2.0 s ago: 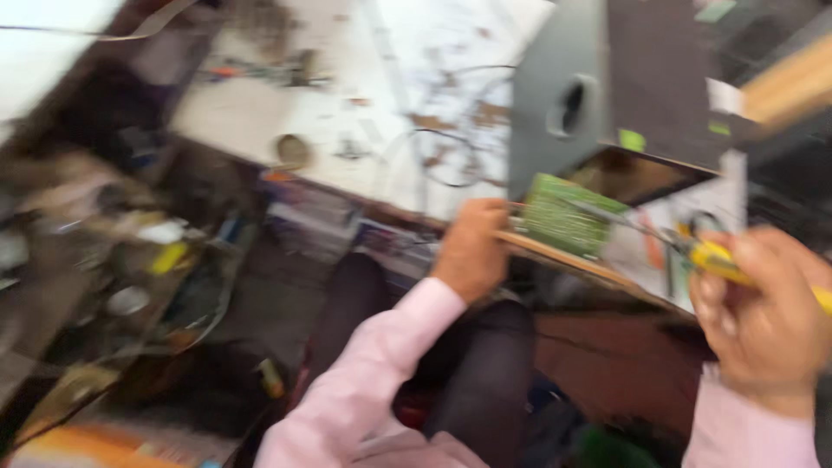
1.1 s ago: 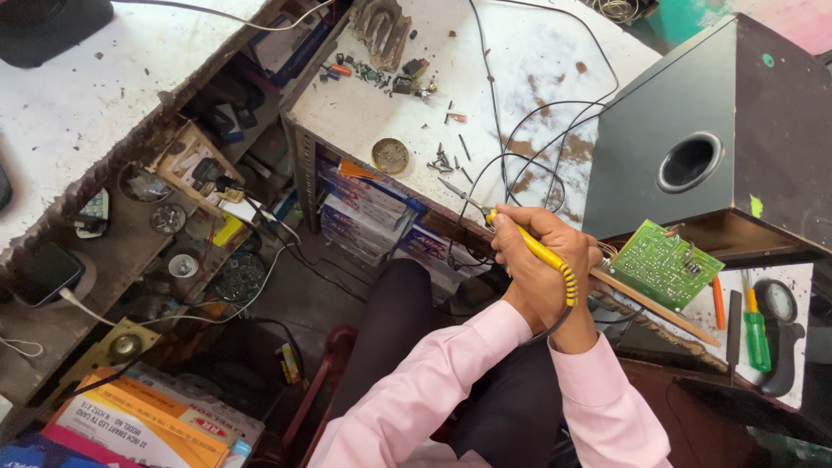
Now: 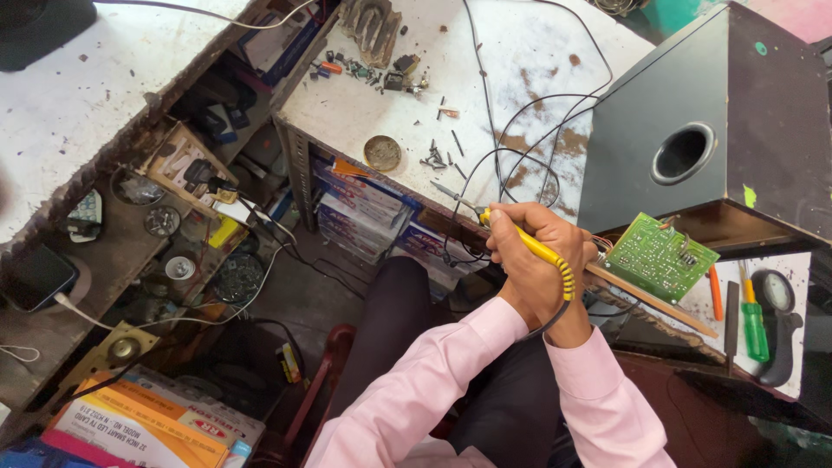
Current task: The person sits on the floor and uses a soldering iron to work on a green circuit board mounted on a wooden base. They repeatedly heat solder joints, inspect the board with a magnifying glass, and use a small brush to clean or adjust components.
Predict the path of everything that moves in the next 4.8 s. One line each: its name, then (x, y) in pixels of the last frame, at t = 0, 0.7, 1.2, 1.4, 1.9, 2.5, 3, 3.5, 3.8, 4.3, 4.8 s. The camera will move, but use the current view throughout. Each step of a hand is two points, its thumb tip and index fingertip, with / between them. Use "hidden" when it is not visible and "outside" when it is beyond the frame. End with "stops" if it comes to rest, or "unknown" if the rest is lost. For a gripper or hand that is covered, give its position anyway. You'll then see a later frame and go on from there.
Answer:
yellow soldering iron: (514, 231) (536, 249) (806, 390) (795, 378) (777, 344) (801, 306) (808, 305) (802, 308) (810, 309) (805, 314) (799, 324)
left hand: (599, 279)/(592, 279) (517, 228)/(516, 233) (594, 272)/(596, 251) stops
right hand: (495, 216)/(492, 211) (518, 227)/(509, 223) outside/(801, 371) (825, 373)/(787, 364) (804, 334)/(772, 331) (824, 291)/(790, 295) (829, 291)/(797, 294) (824, 294)/(789, 295) (829, 296)/(797, 299) (827, 299)/(796, 302) (819, 311)/(789, 312)

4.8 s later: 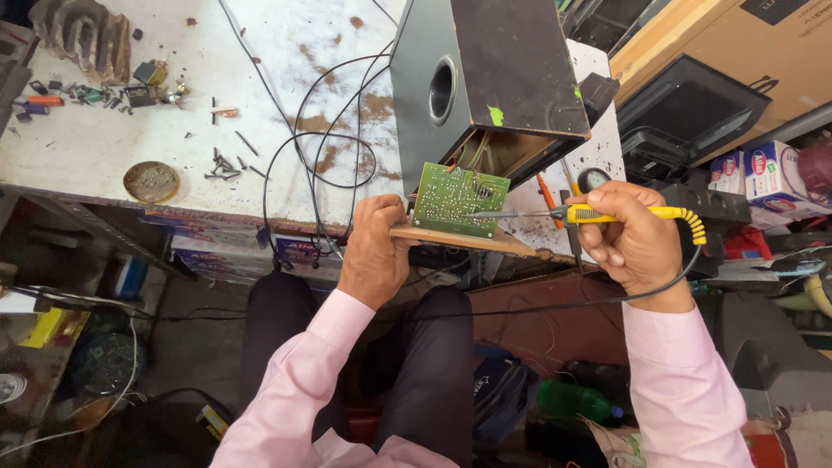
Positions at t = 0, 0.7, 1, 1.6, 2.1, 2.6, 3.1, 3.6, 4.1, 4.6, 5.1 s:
yellow soldering iron: (589, 214) (589, 256) (575, 260) (574, 257) (576, 259) (577, 254) (582, 220) (582, 222) (615, 239) (603, 236) (622, 235)
right hand: (598, 198)/(579, 207) (603, 241)/(581, 243) (588, 246)/(566, 248) (586, 244)/(564, 244) (590, 244)/(567, 247) (589, 241)/(568, 243) (594, 203)/(574, 214) (596, 203)/(576, 212) (629, 221)/(611, 229) (615, 218)/(596, 226) (637, 219)/(617, 224)

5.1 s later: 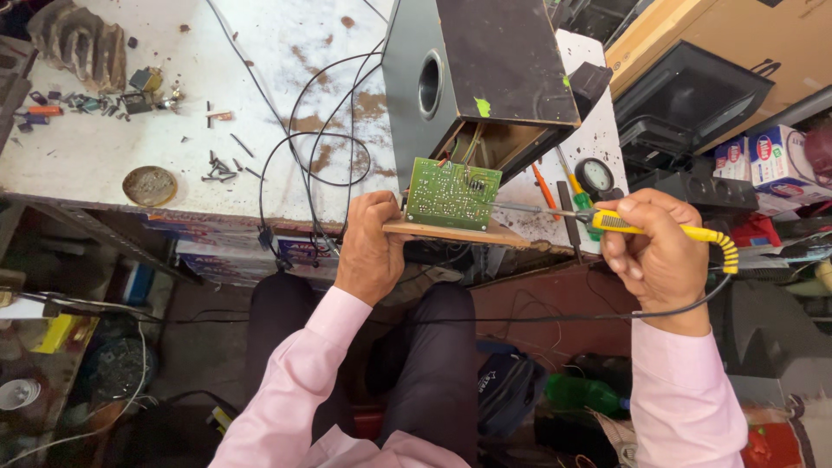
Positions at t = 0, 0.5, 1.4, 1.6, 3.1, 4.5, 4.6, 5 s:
yellow soldering iron: (616, 222) (620, 238) (582, 270) (581, 271) (583, 291) (564, 295) (551, 306) (406, 318)
green circuit board on wooden panel: (451, 205) (452, 207) (451, 208) (450, 209) (450, 209) (451, 215) (451, 222) (440, 248)
left hand: (408, 223)/(396, 209) (409, 225)/(397, 208) (408, 227)/(397, 211) (405, 226)/(397, 211) (405, 224)/(396, 212) (408, 237)/(398, 218) (407, 249)/(398, 226) (386, 301)/(376, 266)
right hand: (630, 205)/(611, 211) (638, 221)/(613, 223) (604, 256)/(581, 252) (604, 260)/(581, 256) (606, 282)/(585, 277) (589, 290)/(564, 282) (571, 303)/(551, 290) (377, 333)/(380, 316)

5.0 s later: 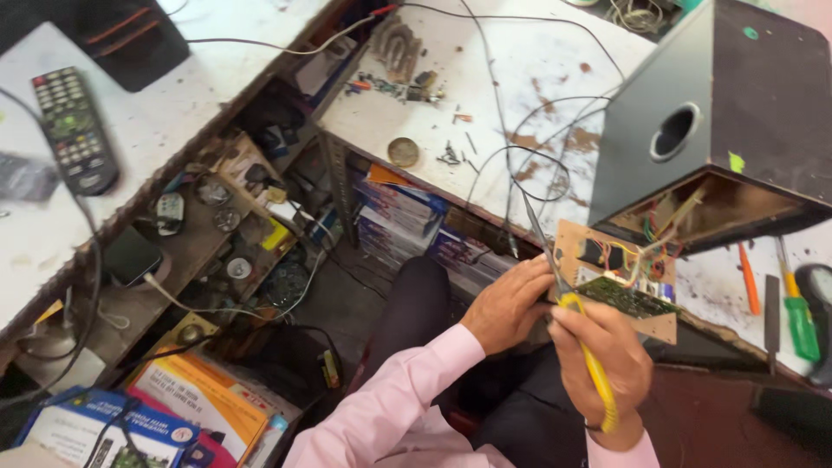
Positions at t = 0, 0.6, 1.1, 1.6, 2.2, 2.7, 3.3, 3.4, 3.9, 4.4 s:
yellow soldering iron: (578, 325) (523, 145) (464, 120) (371, 88) (372, 98) (373, 107) stops
green circuit board on wooden panel: (619, 283) (618, 283) (618, 283) (618, 283) (618, 283) (626, 283) (655, 243) stops
small orange brush: (749, 278) (749, 278) (749, 278) (749, 278) (749, 278) (749, 278) (820, 279) (768, 278) (670, 243) (669, 234)
left hand: (546, 310)/(554, 274) (448, 263)/(456, 251) (362, 249)/(348, 220) (346, 307)/(334, 293) (473, 315)/(459, 280) (563, 304)/(575, 292) (609, 255)/(598, 234) (617, 261)/(599, 228) (602, 257)/(600, 234) (602, 258)/(600, 236)
right hand: (554, 323)/(567, 308) (488, 146)/(499, 124) (424, 112)/(419, 91) (358, 108)/(356, 79) (546, 378)/(556, 366) (771, 294)/(782, 287) (819, 310)/(821, 296) (785, 308)/(787, 292) (693, 260)/(697, 250) (686, 247)/(694, 243)

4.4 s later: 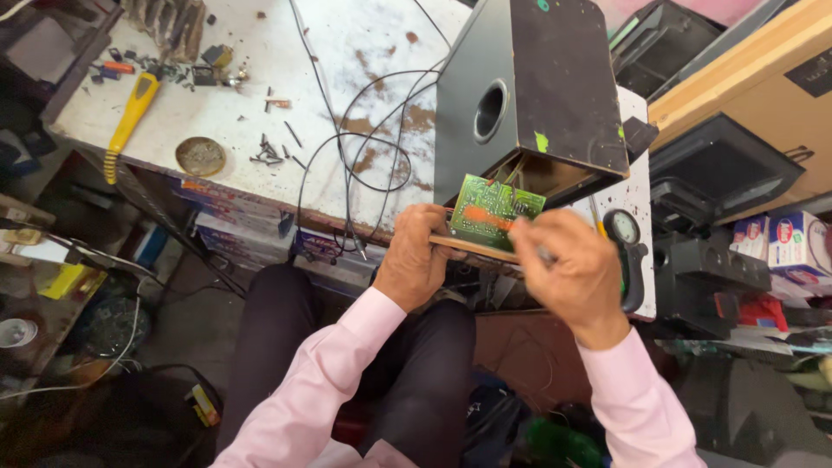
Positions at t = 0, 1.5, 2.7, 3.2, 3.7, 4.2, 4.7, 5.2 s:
yellow soldering iron: (139, 99) (139, 99) (139, 99) (139, 99) (139, 99) (138, 100) (392, 137) (355, 241)
green circuit board on wooden panel: (494, 224) (493, 223) (484, 229) (491, 235) (500, 235) (482, 236) (507, 237) (502, 232)
small orange brush: (497, 221) (503, 233) (566, 219) (555, 260) stops
left hand: (449, 245)/(442, 226) (449, 243)/(439, 225) (448, 236)/(443, 228) (443, 245)/(436, 234) (459, 247)/(453, 240) (435, 218)/(424, 205) (469, 232)/(458, 222) (457, 245)/(443, 237)
right hand: (512, 232)/(518, 226) (523, 243)/(529, 242) (571, 230)/(572, 226) (591, 242)/(594, 234) (261, 270)/(234, 243) (98, 141)/(80, 108) (396, 135)/(398, 144) (324, 234)/(324, 228)

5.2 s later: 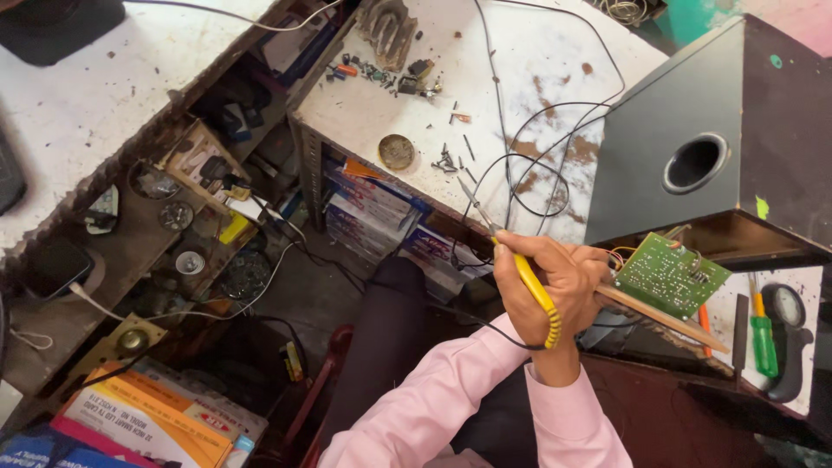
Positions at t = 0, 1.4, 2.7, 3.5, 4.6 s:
yellow soldering iron: (517, 260) (514, 248) (491, 197) (808, 363) (767, 315)
right hand: (506, 251)/(506, 244) (500, 237)/(497, 224) (497, 181)/(487, 188) outside/(819, 353) (804, 311)/(777, 309)

